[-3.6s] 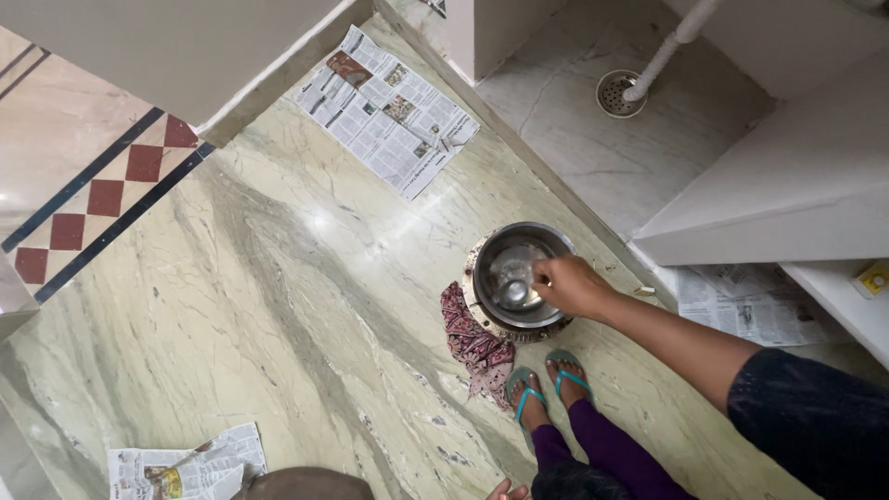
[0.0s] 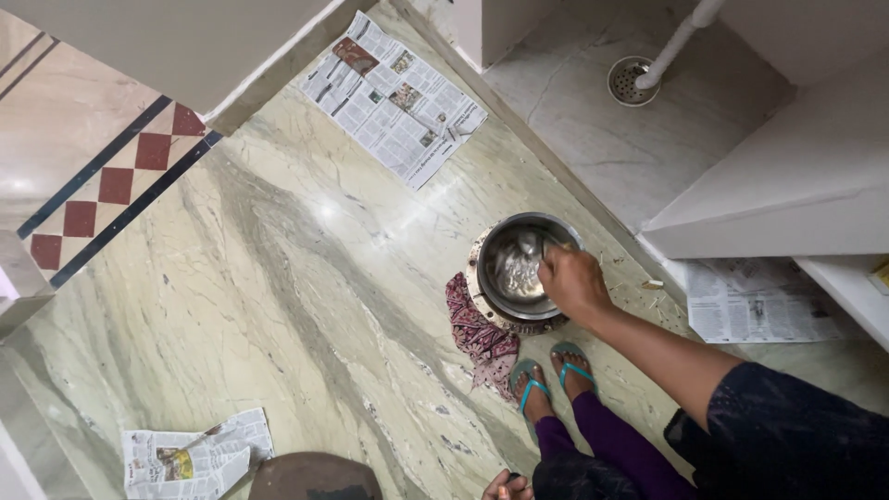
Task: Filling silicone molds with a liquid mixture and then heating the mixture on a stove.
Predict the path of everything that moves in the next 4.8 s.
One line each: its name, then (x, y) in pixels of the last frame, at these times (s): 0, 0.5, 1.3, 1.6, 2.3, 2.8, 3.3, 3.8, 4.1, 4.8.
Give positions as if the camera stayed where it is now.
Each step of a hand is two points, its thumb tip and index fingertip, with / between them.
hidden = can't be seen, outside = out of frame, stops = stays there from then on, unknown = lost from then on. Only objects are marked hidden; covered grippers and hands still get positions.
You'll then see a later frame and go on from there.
small steel ladle: (535, 253) (526, 241) (508, 299) (503, 270) (491, 285) (500, 271) (516, 250) (523, 251) (548, 274) (523, 285)
left hand: (502, 479)/(506, 453) (495, 474)/(497, 453) (497, 464)/(497, 449) (494, 470)/(495, 451) (499, 465)/(500, 451) (497, 470)/(497, 457) (494, 474)/(496, 461) (492, 477)/(494, 462) (486, 477)/(488, 464) (486, 473)/(488, 457)
right hand: (541, 271)/(547, 272) (542, 258)/(545, 255) (528, 306)/(521, 299) (525, 283)/(519, 279) (525, 301)/(512, 303) (531, 298)/(516, 294) (539, 269)/(544, 276) (548, 272)/(549, 264) (564, 288)/(567, 283) (555, 287)/(565, 286)

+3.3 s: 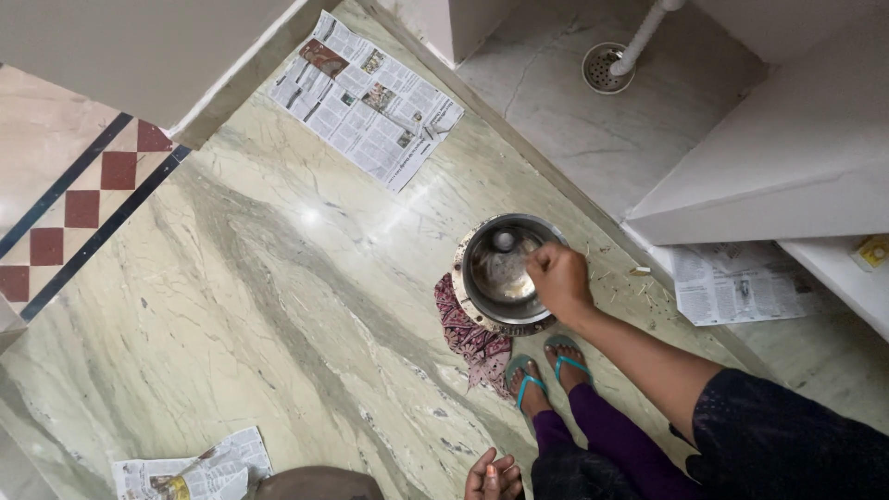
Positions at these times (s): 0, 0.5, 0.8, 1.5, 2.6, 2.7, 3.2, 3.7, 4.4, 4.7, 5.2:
small steel ladle: (507, 243) (514, 245) (539, 267) (514, 278) (538, 261) (541, 267) (542, 276) (540, 291) (543, 278) (533, 267) (538, 251)
right hand: (530, 262)/(536, 269) (539, 265)/(540, 256) (556, 280)/(557, 275) (546, 279)/(556, 278) (564, 272)/(563, 270) (566, 275)/(562, 274) (567, 284)/(566, 285) (561, 292)/(565, 292) (570, 289)/(564, 290) (557, 275)/(560, 273) (571, 269)/(567, 271)

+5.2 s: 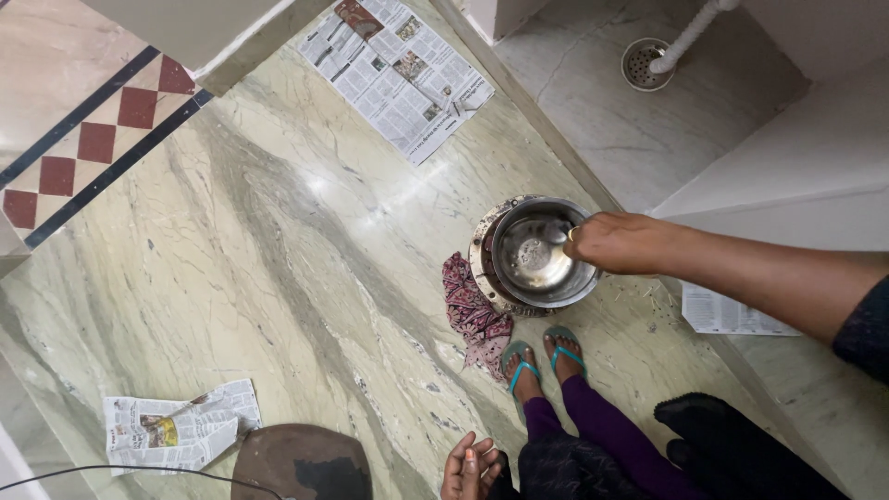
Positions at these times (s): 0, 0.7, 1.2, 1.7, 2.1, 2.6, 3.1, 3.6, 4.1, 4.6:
small steel ladle: (556, 233) (552, 254) (560, 241) (573, 255) (549, 256) (522, 237) (535, 234) (544, 232) (550, 218) (577, 237)
right hand: (589, 255)/(584, 257) (577, 258)/(581, 255) (584, 252)/(577, 253) (590, 255)/(601, 256) (586, 259)/(591, 254) (588, 259)/(594, 251) (597, 254)/(599, 248) (596, 248)/(596, 249) (586, 232)/(588, 234) (593, 239)/(598, 238)

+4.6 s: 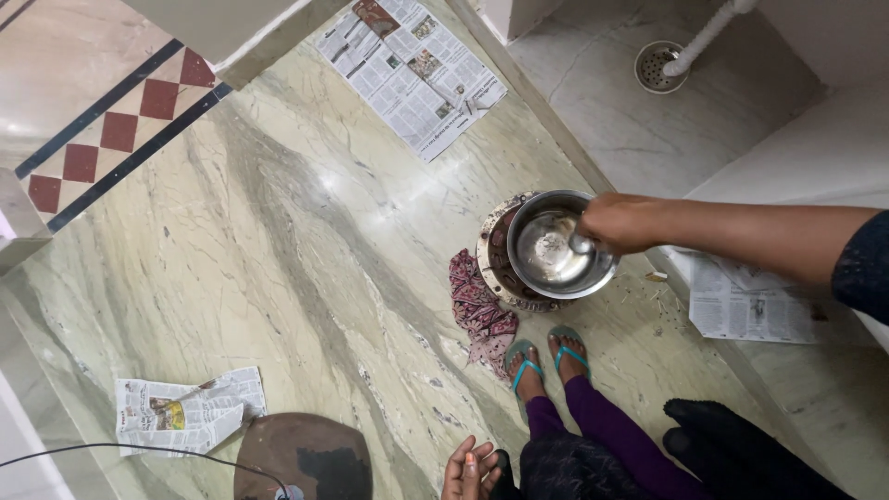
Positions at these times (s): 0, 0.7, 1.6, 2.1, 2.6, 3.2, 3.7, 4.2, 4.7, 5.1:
small steel ladle: (581, 242) (563, 229) (541, 226) (539, 226) (539, 236) (526, 252) (527, 234) (535, 252) (558, 260) (559, 267)
right hand: (597, 244)/(602, 243) (579, 252)/(580, 245) (594, 256)/(595, 252) (595, 243)/(597, 236) (596, 252)/(600, 247) (569, 261)/(579, 259) (555, 236)/(567, 242) (573, 260)/(580, 258) (584, 246)/(584, 245) (581, 252)/(584, 249)

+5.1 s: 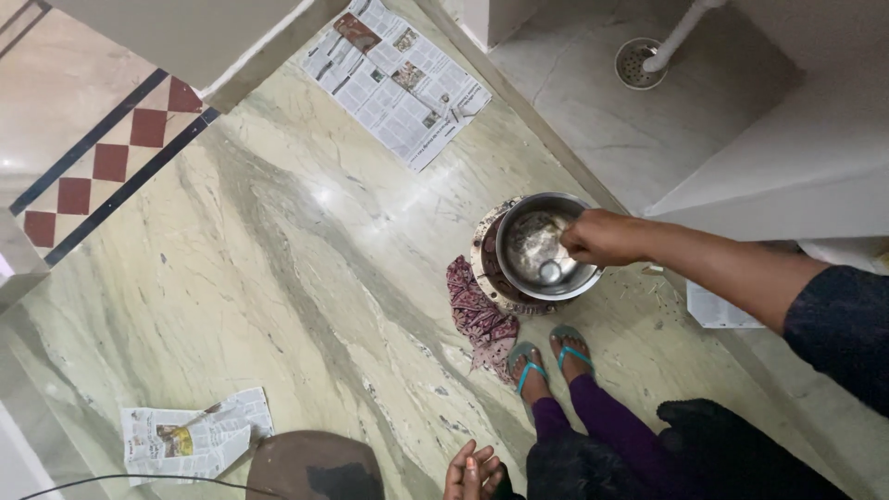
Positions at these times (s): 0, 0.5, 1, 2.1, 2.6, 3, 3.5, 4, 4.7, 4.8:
small steel ladle: (551, 271) (568, 250) (560, 260) (532, 227) (548, 225) (569, 271) (562, 270) (557, 239) (539, 273) (536, 230)
left hand: (469, 461)/(470, 445) (466, 464)/(467, 449) (467, 463)/(467, 446) (464, 463)/(464, 448) (466, 464)/(467, 449) (470, 455)/(471, 441) (497, 369)/(496, 356) (496, 370)/(495, 357) (496, 376)/(496, 363) (493, 379)/(493, 366)
right hand: (573, 255)/(576, 252) (580, 242)/(580, 239) (588, 257)/(590, 257) (589, 246)/(583, 244) (590, 252)/(592, 250) (591, 258)/(594, 257) (579, 262)/(575, 263) (574, 251)/(570, 255) (559, 268)/(563, 266) (556, 248)/(562, 247)

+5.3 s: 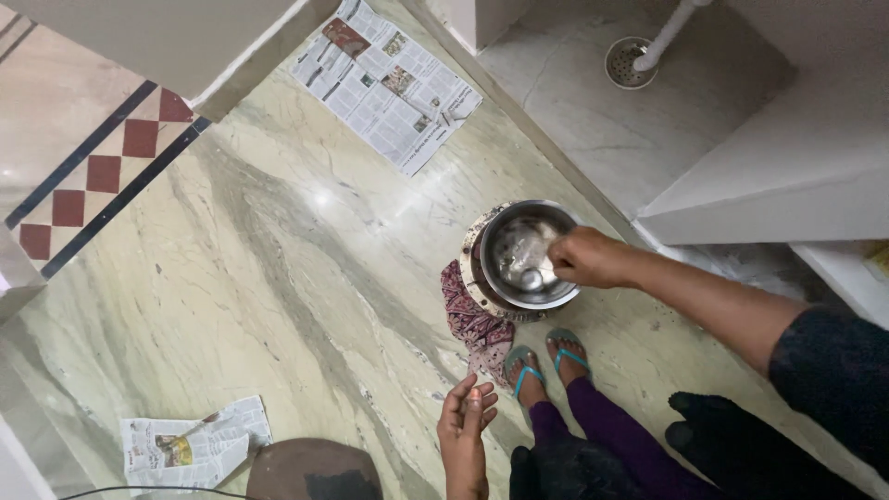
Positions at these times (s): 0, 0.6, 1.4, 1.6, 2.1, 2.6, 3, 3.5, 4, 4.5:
small steel ladle: (533, 276) (543, 221) (539, 260) (550, 223) (554, 219) (560, 236) (553, 218) (525, 265) (534, 195) (539, 207)
left hand: (474, 391)/(475, 378) (463, 398)/(463, 384) (463, 398)/(463, 385) (465, 398)/(465, 387) (461, 402)/(461, 389) (463, 400)/(464, 387) (463, 396)/(463, 383) (459, 395)/(458, 381) (466, 363)/(461, 359) (535, 351)/(530, 363)
right hand: (555, 268)/(560, 265) (585, 261)/(586, 259) (572, 247)/(571, 244) (578, 225)/(582, 224) (590, 229)/(590, 229) (579, 233)/(580, 232) (583, 229)/(580, 231) (556, 257)/(553, 256) (574, 218)/(582, 216) (587, 208)/(597, 199)

